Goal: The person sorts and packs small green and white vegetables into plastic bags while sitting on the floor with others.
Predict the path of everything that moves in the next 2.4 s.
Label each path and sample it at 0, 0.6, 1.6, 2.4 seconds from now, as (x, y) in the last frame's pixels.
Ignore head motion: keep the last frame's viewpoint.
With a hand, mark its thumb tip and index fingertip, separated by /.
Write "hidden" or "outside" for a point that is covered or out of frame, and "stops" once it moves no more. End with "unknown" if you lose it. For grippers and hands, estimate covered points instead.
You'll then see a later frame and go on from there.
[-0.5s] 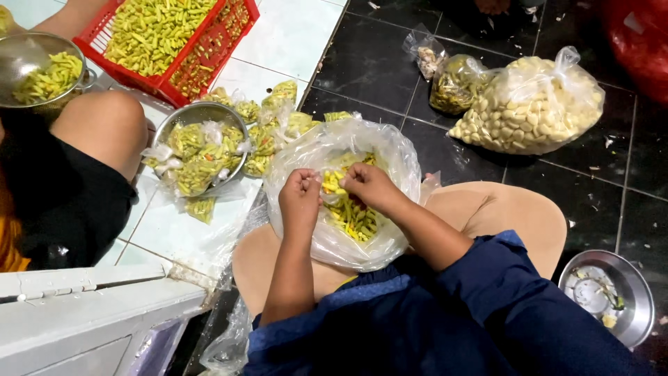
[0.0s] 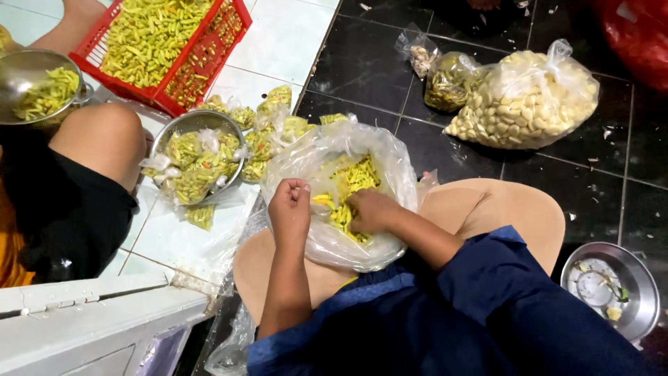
small clear plastic bag of chilies: (323, 202) (331, 195) (323, 197) (372, 202)
handful of green chilies: hidden (363, 180) (334, 190) hidden
left hand: (306, 190)/(307, 188) (314, 185)/(315, 185) (303, 180)/(307, 180) (392, 238)/(365, 186)
right hand: (350, 226)/(351, 206) (356, 190)/(355, 179) (342, 195)/(339, 186) (361, 196)/(353, 188)

